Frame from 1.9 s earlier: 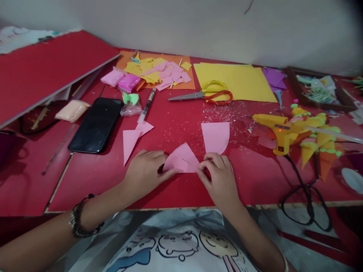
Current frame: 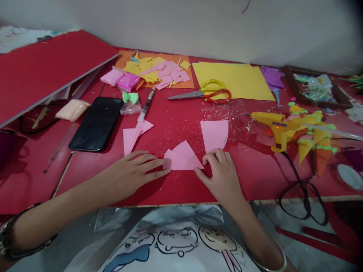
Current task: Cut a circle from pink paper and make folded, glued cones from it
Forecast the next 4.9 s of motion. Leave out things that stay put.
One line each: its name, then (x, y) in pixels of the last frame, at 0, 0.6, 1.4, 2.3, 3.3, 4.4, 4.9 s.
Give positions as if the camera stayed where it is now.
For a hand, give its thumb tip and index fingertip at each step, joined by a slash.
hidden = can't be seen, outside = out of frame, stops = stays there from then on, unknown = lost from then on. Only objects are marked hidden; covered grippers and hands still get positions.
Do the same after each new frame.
left hand: (145, 172)/(169, 171) (153, 170)/(165, 170) (177, 168)/(178, 165) (175, 175)/(175, 174) (169, 170)/(160, 173) (168, 168)/(159, 173) (167, 169)/(170, 165)
right hand: (198, 166)/(204, 166) (200, 171)/(198, 161) (195, 173)/(188, 171) (188, 177)/(185, 173) (187, 163)/(192, 165) (191, 163)/(195, 169) (191, 162)/(195, 168)

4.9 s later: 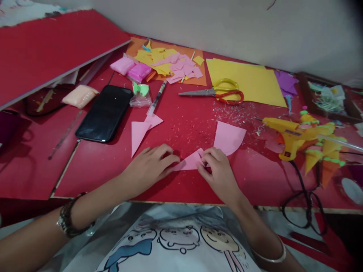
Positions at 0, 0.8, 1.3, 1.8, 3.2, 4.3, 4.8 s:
folded pink paper cone: (191, 162) (192, 159) (195, 161) (194, 161) (192, 148) stops
yellow hot glue gun: (290, 134) (290, 134) (290, 134) (290, 134) (288, 133) (222, 158) (220, 158)
left hand: (175, 167)/(177, 162) (169, 167)/(186, 162) (170, 167)/(190, 158) (171, 168)/(188, 156) (186, 181)/(193, 156) (177, 180)/(190, 156) (177, 180)/(190, 156)
right hand: (199, 162)/(202, 169) (185, 179)/(173, 171) (212, 177)/(201, 169) (204, 174)/(205, 150) (298, 144)/(310, 140) (222, 166)/(227, 165) (224, 166)/(222, 158)

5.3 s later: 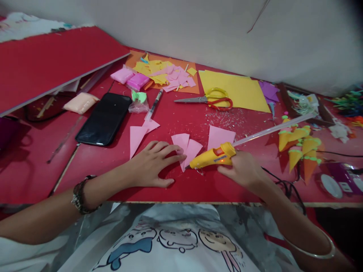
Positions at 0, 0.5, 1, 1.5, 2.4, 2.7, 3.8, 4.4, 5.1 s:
folded pink paper cone: (187, 150) (186, 150) (187, 150) (186, 150) (188, 151) (189, 151) (185, 150) (197, 132) (191, 139)
yellow hot glue gun: (216, 156) (222, 150) (230, 142) (237, 136) (274, 138) (278, 138) stops
left hand: (174, 179)/(185, 158) (174, 180)/(183, 158) (174, 180)/(184, 157) (173, 179)/(183, 158) (181, 149)/(175, 137) (178, 141)/(178, 140) (182, 135)/(183, 128) (186, 142)/(187, 134) (187, 141)/(186, 149)
right hand: (220, 164)/(221, 161) (227, 158)/(231, 162) (232, 152)/(239, 158) (236, 147)/(243, 152) (269, 151)/(277, 155) (275, 161)/(278, 154) (189, 149)/(188, 151) (196, 135)/(193, 133) (196, 135)/(196, 141)

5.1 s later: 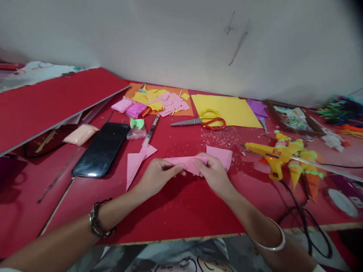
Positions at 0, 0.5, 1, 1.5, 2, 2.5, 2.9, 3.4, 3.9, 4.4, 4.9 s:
folded pink paper cone: (189, 164) (188, 162) (188, 161) (189, 161) (187, 162) (189, 162) (187, 167) (187, 172) (187, 173) (192, 169) (191, 175)
left hand: (184, 166)/(185, 174) (182, 162)/(180, 172) (178, 157)/(176, 169) (170, 150)/(173, 163) (176, 156)/(175, 163) (160, 142)/(166, 147) (167, 150)/(170, 149) (161, 143)/(169, 157) (183, 174)/(174, 186) (183, 171)/(172, 191) (185, 175)/(176, 193)
right hand: (193, 160)/(194, 165) (197, 156)/(191, 160) (191, 162)/(195, 171) (193, 160)/(197, 169) (192, 163)/(193, 169) (193, 163)/(195, 168) (191, 166)/(194, 173) (193, 171)/(196, 175) (186, 170)/(185, 172) (200, 157)/(196, 172) (189, 169)/(187, 173)

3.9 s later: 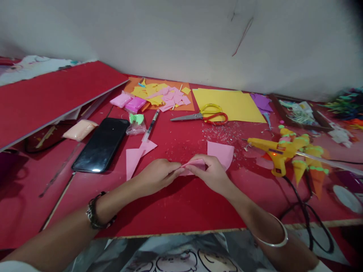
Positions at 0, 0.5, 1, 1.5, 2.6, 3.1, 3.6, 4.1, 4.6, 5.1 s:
folded pink paper cone: (187, 168) (192, 165) (191, 170) (196, 167) (203, 172) (195, 164) (183, 147) (179, 147) (165, 115) (156, 75)
scissors with red and yellow handles: (202, 116) (202, 116) (202, 116) (202, 116) (202, 116) (202, 116) (201, 115) (198, 115) (235, 111) (212, 140)
left hand: (183, 170)/(174, 181) (183, 166)/(172, 186) (185, 171)/(176, 188) (183, 167)/(184, 180) (178, 157)/(174, 174) (186, 169)/(179, 180) (179, 154)/(172, 166) (176, 152)/(174, 162) (163, 122)/(154, 138) (161, 92)/(153, 112)
right hand: (186, 166)/(185, 168) (200, 152)/(197, 168) (189, 165)/(187, 169) (197, 156)/(205, 167) (204, 155)/(220, 167) (192, 147)/(205, 157) (202, 116)/(204, 112) (206, 120)/(206, 112) (231, 122)/(218, 131) (203, 173)/(203, 141)

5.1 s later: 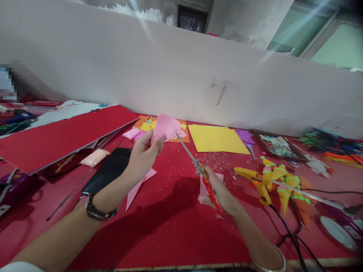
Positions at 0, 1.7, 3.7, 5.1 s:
folded pink paper cone: (164, 128) (178, 143) (143, 156) (145, 172)
scissors with red and yellow handles: (201, 168) (200, 171) (200, 168) (194, 143)
left hand: (167, 137)/(161, 149) (178, 147)/(167, 154) (157, 152)/(161, 139) (205, 219)/(203, 189)
right hand: (194, 196)/(195, 169) (197, 187)/(203, 189) (197, 179)/(205, 184) (193, 158)/(193, 156)

